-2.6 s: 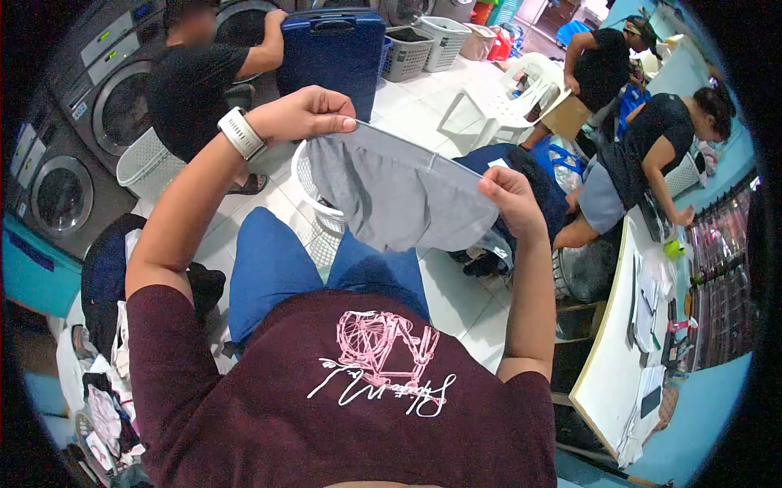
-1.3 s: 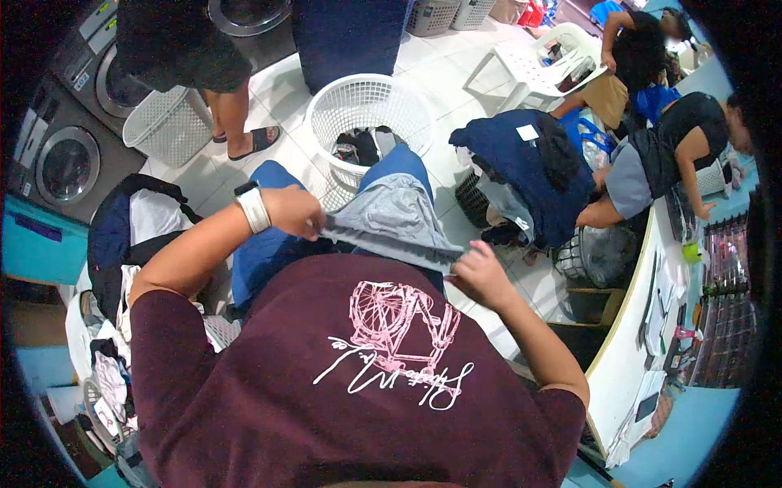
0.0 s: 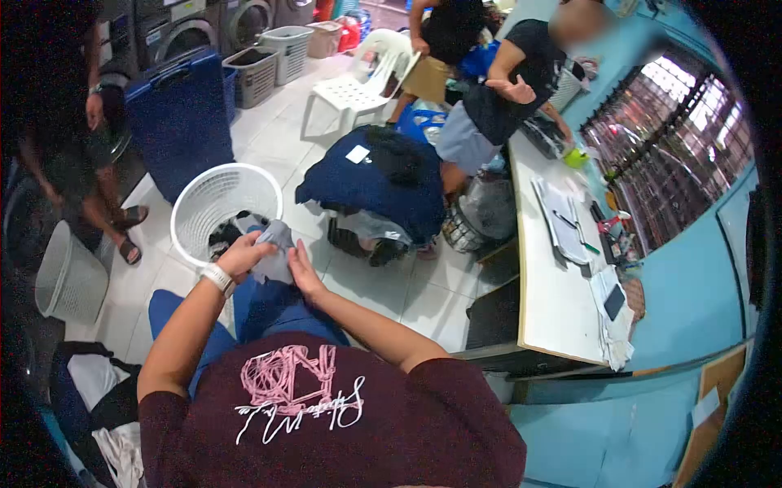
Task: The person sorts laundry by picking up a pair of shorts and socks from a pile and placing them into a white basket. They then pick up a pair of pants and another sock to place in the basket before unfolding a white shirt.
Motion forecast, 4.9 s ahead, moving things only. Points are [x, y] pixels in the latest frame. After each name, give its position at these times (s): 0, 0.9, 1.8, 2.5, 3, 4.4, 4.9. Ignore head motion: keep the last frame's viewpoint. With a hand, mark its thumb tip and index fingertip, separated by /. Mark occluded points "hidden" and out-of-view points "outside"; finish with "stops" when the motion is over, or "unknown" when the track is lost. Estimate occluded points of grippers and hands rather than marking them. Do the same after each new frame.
gray underwear: [274, 253] [251, 266] [251, 273] [191, 229] [208, 232] hidden hidden
left hand: [273, 247]/[276, 242] [156, 245]/[130, 252] [261, 274]/[259, 266] [199, 241]/[196, 240] [215, 241]/[208, 241] [108, 370]/[112, 374] [89, 416]/[77, 409]
right hand: [289, 249]/[296, 239] [263, 255]/[268, 236] [272, 266]/[272, 262] [247, 245]/[256, 224] [248, 240]/[258, 226] stops

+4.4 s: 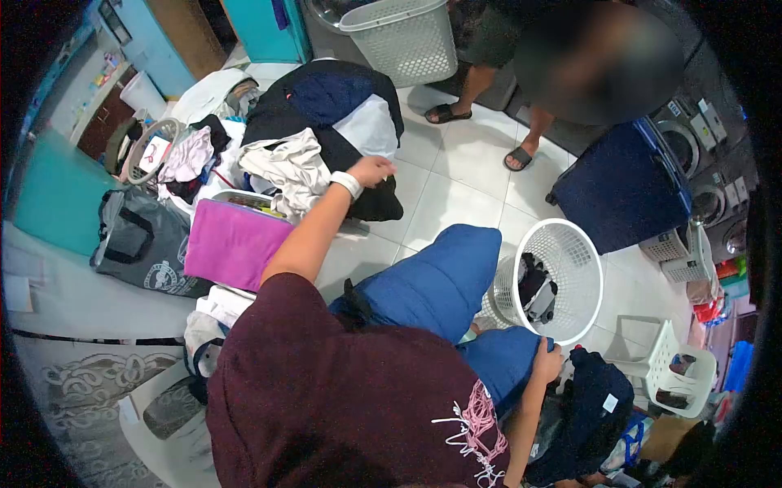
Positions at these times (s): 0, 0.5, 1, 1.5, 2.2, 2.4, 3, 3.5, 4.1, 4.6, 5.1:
navy shorts with orange trim: [328, 94] [328, 94] [332, 94] [478, 192] [477, 265] [463, 263] [457, 259] [463, 261] [490, 248] [544, 253] [539, 272]
left hand: [396, 170]/[389, 170] [329, 127]/[332, 109] [351, 90]/[348, 87] [498, 165]/[493, 158] [466, 286]/[456, 271] [452, 266]/[447, 235] [451, 240]/[431, 234] [460, 257]/[459, 240] [515, 228]/[511, 224] [567, 241]/[562, 245] [561, 263]/[555, 265]

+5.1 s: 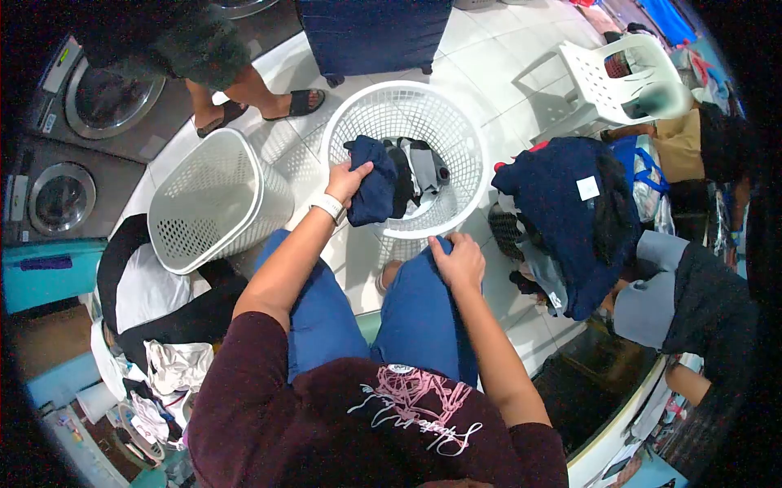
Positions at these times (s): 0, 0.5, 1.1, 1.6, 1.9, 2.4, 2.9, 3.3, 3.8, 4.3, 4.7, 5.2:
navy shorts with orange trim: [373, 181] [376, 183] [391, 181] [396, 184] [387, 184] stops
white rectangular laundry basket: [217, 201] [217, 201] [217, 201] [217, 201] [217, 201] [200, 207] [186, 188] [190, 188] [208, 214] [207, 216] [204, 194] [203, 154]
left hand: [371, 163]/[371, 167] [369, 170]/[371, 173] [395, 165]/[383, 165] [369, 172]/[364, 164] [274, 199]/[262, 187] [254, 243]/[232, 226] [232, 217]/[214, 197] [206, 222]/[197, 232] [249, 275]/[242, 264] [250, 282]/[248, 271] [249, 243]/[245, 233] [245, 187]/[241, 179]

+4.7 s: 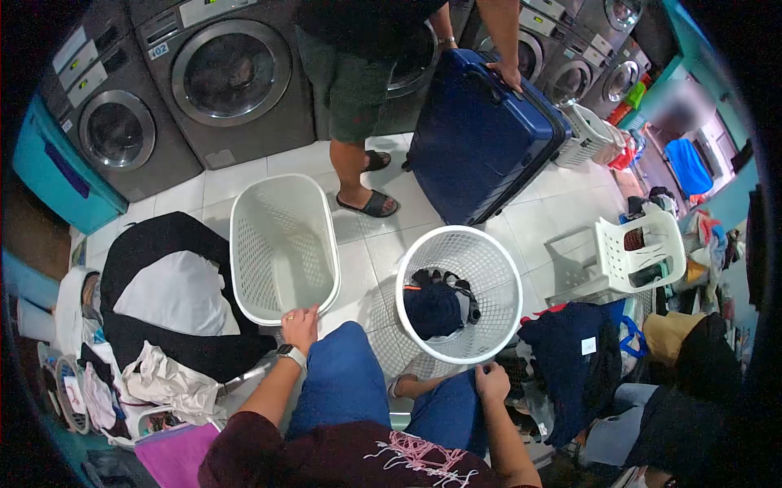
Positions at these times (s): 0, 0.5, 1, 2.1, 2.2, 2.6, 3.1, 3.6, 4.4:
white rectangular laundry basket: [285, 249] [296, 211] [294, 184] [288, 179] stops
white shirt: [171, 381] [171, 381] [171, 381] [171, 381] [171, 381] [160, 377] [167, 370] [238, 377] [367, 433]
left hand: [315, 317]/[316, 307] [330, 266]/[329, 256] [325, 227]/[323, 222] [319, 305]/[317, 291] [282, 326]/[279, 312] [182, 362]/[171, 357] [173, 360]/[154, 351] [271, 399]/[264, 391] outside
right hand: [480, 367]/[489, 369] [477, 367]/[489, 368] [482, 368]/[490, 370] [460, 361]/[474, 358] [459, 363]/[472, 360] [468, 369]/[479, 366] [469, 368]/[478, 366] [465, 407]/[458, 398] unknown

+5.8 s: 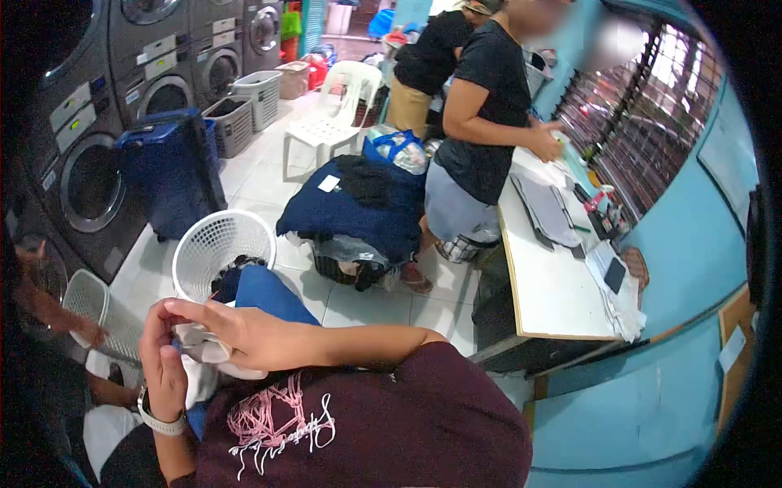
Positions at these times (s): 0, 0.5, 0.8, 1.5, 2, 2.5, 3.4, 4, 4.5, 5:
white shirt: [203, 356] [240, 293] [279, 272] [294, 296] [301, 296] [311, 268] [199, 318] [221, 338] stops
left hand: [168, 349]/[177, 302] [244, 344]/[243, 322] [251, 345]/[255, 337] [263, 355]/[270, 331] [267, 350]/[277, 340] [194, 308]/[201, 300] [67, 374]/[62, 359] [140, 336]/[130, 332] [190, 390]/[172, 380] [178, 361]/[174, 366]
right hand: [224, 364]/[181, 314] [246, 268]/[245, 238] [294, 243]/[294, 212] [318, 325]/[281, 249] [316, 322]/[278, 245] [357, 253]/[350, 200] [338, 191]/[339, 198] [287, 255]/[294, 250] [273, 316]/[283, 324] [272, 340]/[286, 332]

